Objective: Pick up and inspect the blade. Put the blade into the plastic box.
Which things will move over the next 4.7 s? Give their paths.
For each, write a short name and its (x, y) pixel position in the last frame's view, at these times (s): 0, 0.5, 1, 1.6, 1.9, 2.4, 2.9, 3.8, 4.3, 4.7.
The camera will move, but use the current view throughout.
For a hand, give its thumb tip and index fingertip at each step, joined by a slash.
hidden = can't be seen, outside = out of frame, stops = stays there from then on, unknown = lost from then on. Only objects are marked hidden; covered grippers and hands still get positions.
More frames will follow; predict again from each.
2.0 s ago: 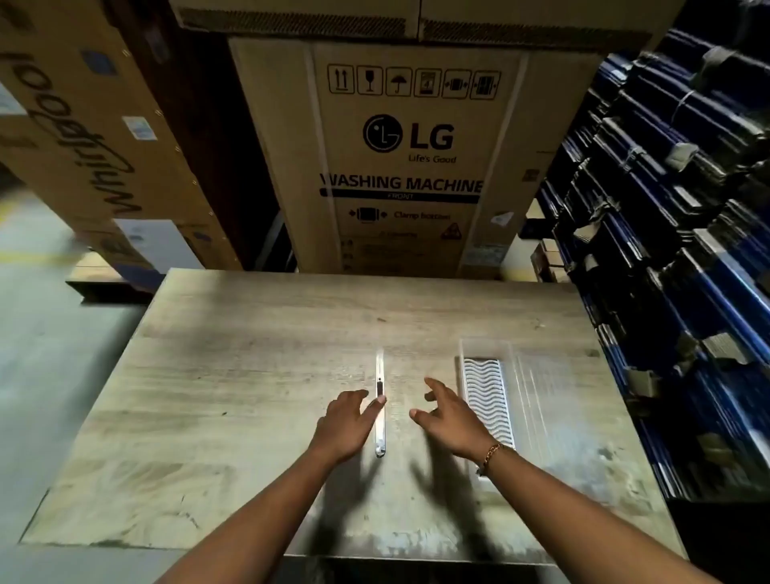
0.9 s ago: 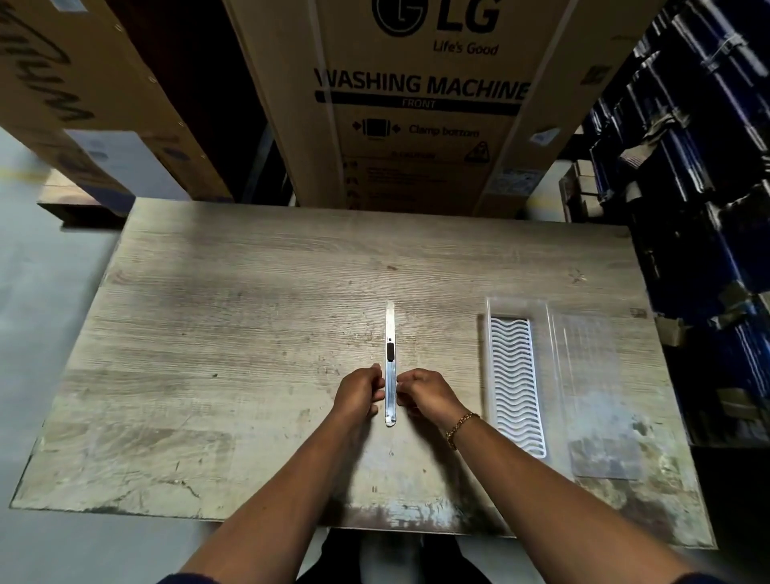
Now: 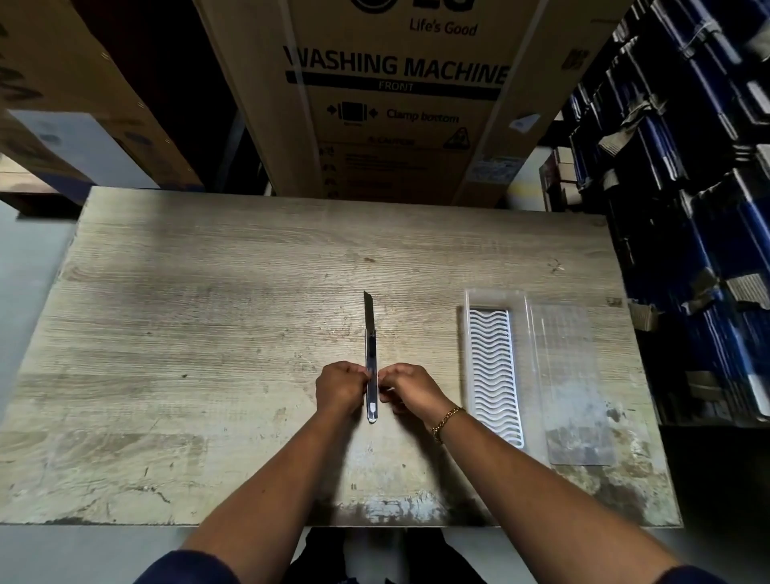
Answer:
silver utility knife: (371, 361) (394, 339) (418, 312) (428, 308) (426, 308) (422, 307) (416, 309) (425, 318) (430, 320) (434, 319)
left hand: (370, 374)/(371, 377) (386, 356)/(389, 358) (412, 333)/(414, 333) (426, 332)/(428, 324) (425, 331)/(427, 323) (419, 325)/(421, 317) (413, 317)/(416, 309) (422, 326)/(426, 319) (428, 328)/(431, 320) (429, 326)/(431, 317)
right hand: (380, 382)/(376, 383) (399, 337)/(394, 328) (423, 289)/(420, 277) (432, 288)/(427, 270) (430, 295)/(425, 278) (426, 315)/(422, 295) (421, 340)/(421, 321) (436, 342)/(428, 331) (435, 346)/(433, 335) (439, 347)/(438, 333)

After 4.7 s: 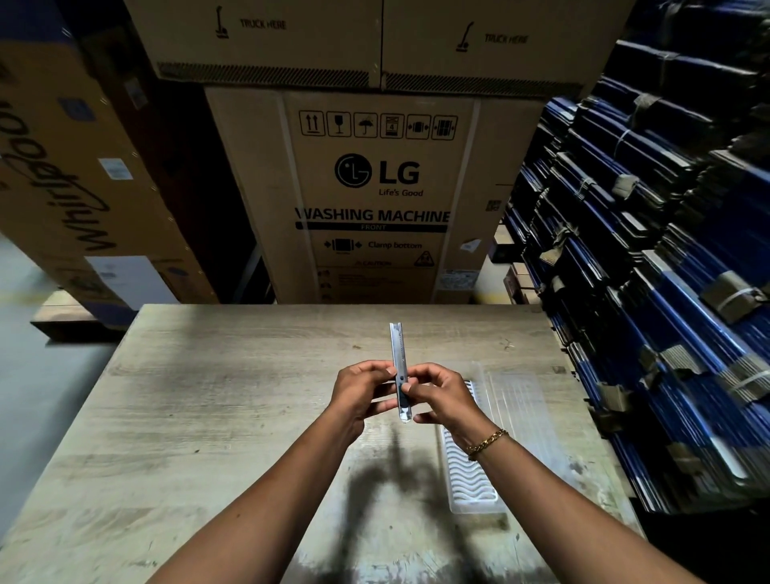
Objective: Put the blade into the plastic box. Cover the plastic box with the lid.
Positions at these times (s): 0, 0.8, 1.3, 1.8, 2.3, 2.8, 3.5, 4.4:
silver utility knife: (401, 372) (416, 388) (464, 420) (469, 435) (466, 430) (464, 430) (462, 429) (466, 438)
left hand: (395, 373)/(397, 369) (412, 388)/(416, 384) (459, 408)/(470, 414) (468, 404)/(481, 423) (466, 403)/(484, 432) (461, 397)/(496, 433) (462, 402)/(486, 432) (539, 429)/(523, 453)
right hand: (402, 387)/(402, 378) (422, 387)/(417, 385) (471, 423)/(466, 420) (478, 440)/(469, 435) (468, 436)/(472, 443) (462, 427)/(465, 443) (470, 434)/(475, 444) (577, 475)/(565, 468)

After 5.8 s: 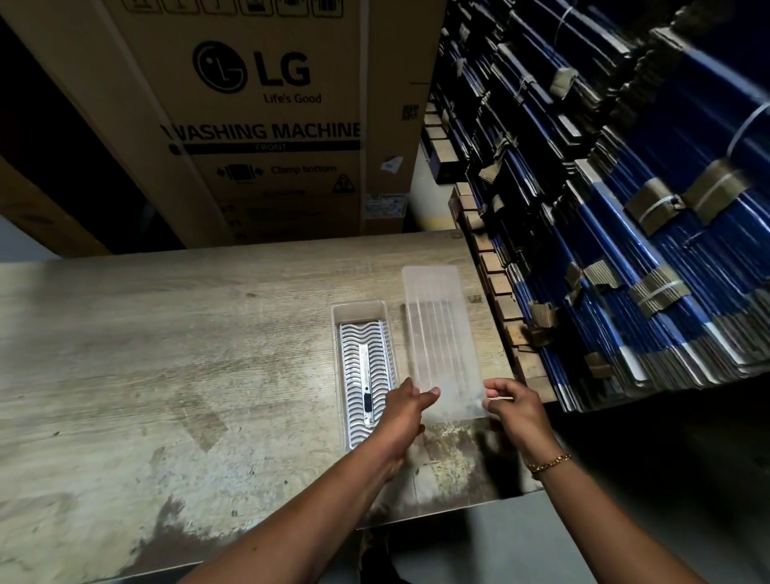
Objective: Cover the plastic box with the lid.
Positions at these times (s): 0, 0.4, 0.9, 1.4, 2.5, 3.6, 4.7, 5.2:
clear plastic lid: (443, 343) (395, 331) (370, 350) (366, 374) (369, 376) (371, 378) stops
left hand: (439, 389)/(433, 386) (377, 392)/(368, 371) (347, 411)/(343, 387) (342, 433)/(336, 408) (344, 440)/(343, 416) (335, 394)/(337, 396) (334, 355)/(337, 357) (330, 339)/(336, 335)
right hand: (487, 405)/(482, 388) (440, 390)/(435, 373) (414, 410)/(410, 392) (409, 434)/(404, 416) (411, 440)/(406, 425) (404, 386)/(403, 381) (393, 349)/(395, 356) (387, 317)/(388, 331)

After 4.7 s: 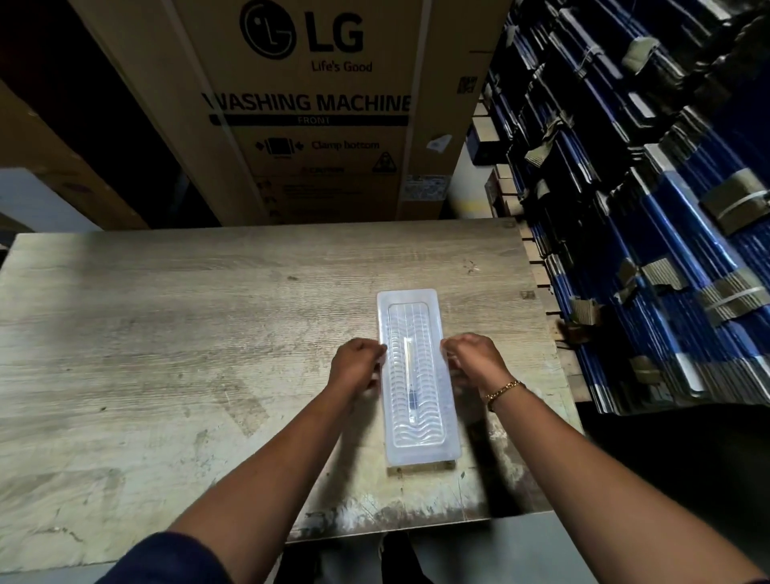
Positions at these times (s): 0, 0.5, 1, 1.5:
left hand: (382, 349)/(384, 351) (376, 331)/(383, 327) (378, 329)/(381, 328) (384, 318)/(377, 322)
right hand: (444, 346)/(444, 354) (438, 311)/(437, 326) (436, 319)/(437, 327) (436, 318)/(441, 317)

